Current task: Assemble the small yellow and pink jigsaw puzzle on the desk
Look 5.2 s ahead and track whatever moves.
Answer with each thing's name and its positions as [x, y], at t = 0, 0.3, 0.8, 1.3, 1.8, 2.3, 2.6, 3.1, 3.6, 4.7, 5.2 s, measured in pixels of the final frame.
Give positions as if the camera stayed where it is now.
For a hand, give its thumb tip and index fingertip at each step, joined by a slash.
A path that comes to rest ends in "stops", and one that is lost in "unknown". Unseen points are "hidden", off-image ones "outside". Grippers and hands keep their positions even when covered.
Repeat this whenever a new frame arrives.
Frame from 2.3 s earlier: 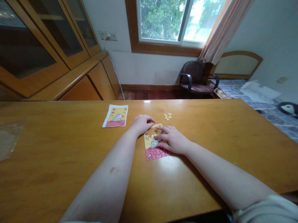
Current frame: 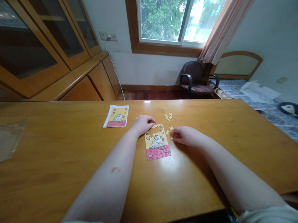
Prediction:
yellow puzzle piece: [167, 133] [167, 133] [167, 133] [167, 133] [167, 133] [167, 132] [164, 130] [149, 130] [150, 130] [149, 133] [149, 134]
right hand: [175, 140]/[174, 139] [175, 140]/[174, 140] [176, 139]/[174, 138] [168, 134]/[166, 132] [169, 134]/[167, 133] [171, 134]/[168, 133] [166, 132]/[164, 132] [151, 131]/[148, 131] [151, 131]/[149, 131] [153, 133]/[149, 135] [163, 120]/[159, 121]

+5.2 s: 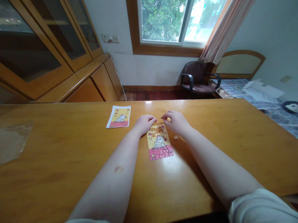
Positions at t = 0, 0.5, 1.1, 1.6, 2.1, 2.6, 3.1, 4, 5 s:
yellow puzzle piece: hidden [173, 129] [172, 129] [171, 131] [169, 132] [156, 133] [152, 131] [151, 131] [149, 130]
right hand: [165, 120]/[161, 121] [173, 131]/[173, 128] [174, 133]/[172, 130] [172, 133]/[171, 130] [173, 135]/[170, 132] [160, 135]/[156, 134] [154, 134]/[150, 134] [153, 138]/[152, 134] [153, 131]/[151, 131]

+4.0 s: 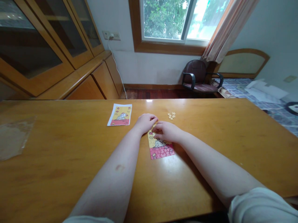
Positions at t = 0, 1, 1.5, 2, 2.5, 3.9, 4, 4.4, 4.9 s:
yellow puzzle piece: hidden hidden hidden hidden hidden [175, 137] [174, 135] [159, 130] [157, 131]
left hand: [157, 119]/[158, 121] [154, 117]/[158, 118] [154, 117]/[158, 118] [154, 117]/[157, 118] [150, 117]/[154, 115] [168, 162]/[168, 149] stops
right hand: [155, 137]/[153, 133] [154, 129]/[152, 130] [156, 130]/[154, 131] [155, 131]/[152, 132] [159, 124]/[157, 123] [178, 140]/[174, 137] [175, 137]/[171, 134] [159, 129]/[158, 128] [158, 132]/[157, 132]

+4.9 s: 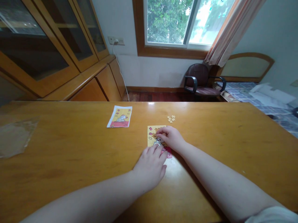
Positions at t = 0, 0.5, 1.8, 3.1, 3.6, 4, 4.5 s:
yellow puzzle piece: [169, 117] [169, 117] [169, 117] [169, 121] stops
right hand: [157, 135]/[156, 135] [159, 136]/[162, 141] [155, 139]/[153, 137] [168, 124]/[170, 117] [179, 122]/[174, 121] [183, 122]/[177, 121] [174, 126]/[174, 128]

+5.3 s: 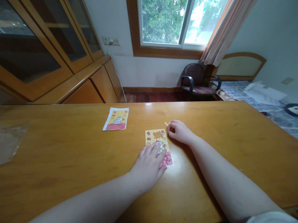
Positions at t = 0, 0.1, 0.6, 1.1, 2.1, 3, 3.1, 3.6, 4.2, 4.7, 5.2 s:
yellow puzzle piece: [168, 129] [168, 130] [168, 130] [167, 129] [168, 131] [160, 133] [161, 132] [161, 134] [161, 136] hidden hidden
right hand: [170, 131]/[169, 132] [170, 131]/[168, 131] [170, 133]/[168, 134] [168, 131]/[168, 130] [170, 132]/[169, 133] [162, 134]/[160, 135] [165, 133]/[160, 135] [166, 134]/[160, 137] [171, 123]/[170, 121] [168, 127]/[167, 128] [168, 128]/[168, 128]

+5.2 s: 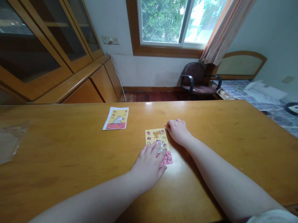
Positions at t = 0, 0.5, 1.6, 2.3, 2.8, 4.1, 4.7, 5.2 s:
yellow puzzle piece: [166, 127] [156, 133] stops
right hand: [168, 127]/[168, 128] [158, 132]/[157, 133] [157, 135]/[156, 136] [159, 134]/[158, 135] [159, 136]/[156, 136] [166, 126]/[164, 126] [162, 131]/[159, 129] [160, 132]/[160, 131]

